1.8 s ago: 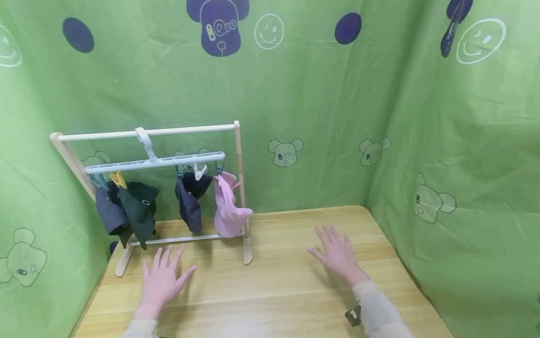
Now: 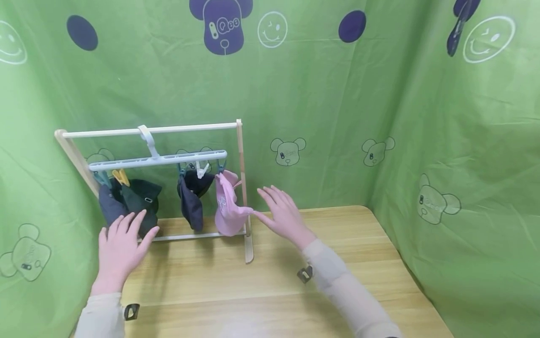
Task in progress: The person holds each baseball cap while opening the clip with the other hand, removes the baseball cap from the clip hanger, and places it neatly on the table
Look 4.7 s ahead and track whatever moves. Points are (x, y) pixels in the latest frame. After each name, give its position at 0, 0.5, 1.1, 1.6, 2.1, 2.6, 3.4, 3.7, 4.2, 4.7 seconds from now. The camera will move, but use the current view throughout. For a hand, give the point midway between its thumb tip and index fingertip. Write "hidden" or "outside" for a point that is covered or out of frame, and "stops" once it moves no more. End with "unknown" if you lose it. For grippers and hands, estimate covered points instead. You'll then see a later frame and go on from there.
left hand: (166, 219) (152, 206) (140, 188) (131, 166) (119, 144) (117, 129) (119, 126) unknown
right hand: (270, 200) (251, 187) (229, 174) (218, 150) (211, 132) (210, 130) (211, 135) (213, 136) (213, 136) (218, 135)

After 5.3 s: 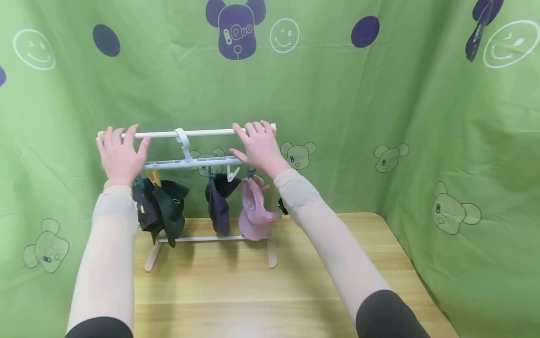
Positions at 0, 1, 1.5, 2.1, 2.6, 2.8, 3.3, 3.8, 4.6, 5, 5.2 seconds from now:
wooden hanging rack: (195, 191) (222, 190) (237, 190) (254, 189) (265, 188) (268, 188) stops
light blue clip hanger: (190, 162) (215, 162) (230, 160) (247, 160) (258, 159) (261, 159) stops
dark gray baseball cap: (147, 209) (171, 208) (184, 207) (199, 207) (210, 206) (213, 205) stops
left hand: (157, 129) (183, 131) (198, 130) (217, 130) (229, 129) (233, 129) (235, 129) (234, 129) (229, 141) (222, 152) (218, 160)
right hand: (246, 138) (274, 137) (290, 135) (307, 134) (319, 133) (323, 133) stops

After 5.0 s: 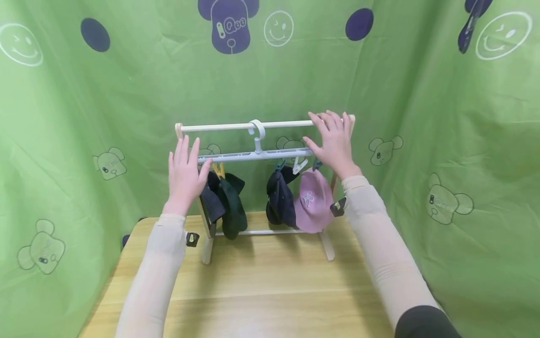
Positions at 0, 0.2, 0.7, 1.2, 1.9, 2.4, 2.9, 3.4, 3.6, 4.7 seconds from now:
dark gray baseball cap: (212, 203) (212, 203) (212, 203) (212, 203) (212, 203) (212, 202) (213, 202) (216, 206) (216, 207) (217, 217)
left hand: (218, 148) (214, 157) (214, 172) (216, 185) (219, 196) (222, 199) (224, 202) (228, 207) (229, 208) (226, 219)
right hand: (319, 126) (319, 126) (316, 138) (299, 152) (277, 162) (262, 166) (249, 171) (239, 176) (235, 178) (221, 186)

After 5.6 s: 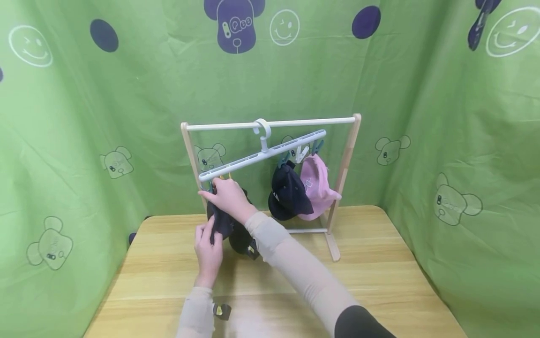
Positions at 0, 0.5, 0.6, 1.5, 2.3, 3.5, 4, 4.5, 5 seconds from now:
dark gray baseball cap: (222, 220) (218, 221) (218, 221) (214, 223) (213, 225) (212, 229) (211, 232) (208, 233) (201, 234)
left hand: (229, 223) (227, 223) (226, 223) (218, 224) (209, 224) (207, 227) (204, 229) (200, 231) (192, 233)

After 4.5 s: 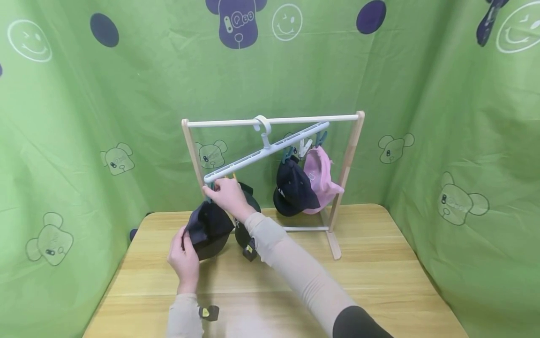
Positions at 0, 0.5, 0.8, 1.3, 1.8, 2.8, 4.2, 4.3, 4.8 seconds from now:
dark gray baseball cap: (209, 230) (202, 231) (197, 232) (187, 235) (179, 239) (162, 244) (163, 242) (163, 243) (160, 245)
left hand: (201, 228) (193, 230) (188, 232) (178, 235) (170, 238) (151, 247) (163, 251) stops

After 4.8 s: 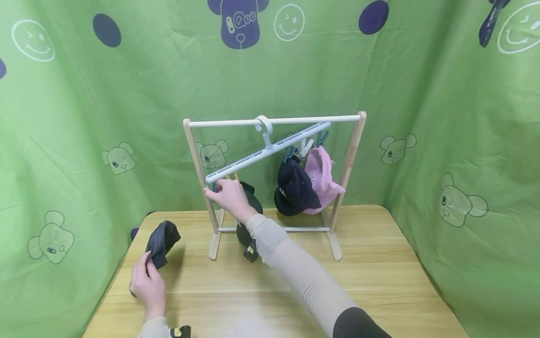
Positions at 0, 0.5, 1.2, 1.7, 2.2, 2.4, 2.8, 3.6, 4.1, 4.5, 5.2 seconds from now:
dark gray baseball cap: (161, 244) (155, 252) (148, 262) (147, 264) (146, 267) stops
left hand: (164, 253) (163, 258) (160, 269) (160, 274) (163, 276) (164, 277) (167, 279) (172, 282) (174, 284) (173, 284) (170, 283)

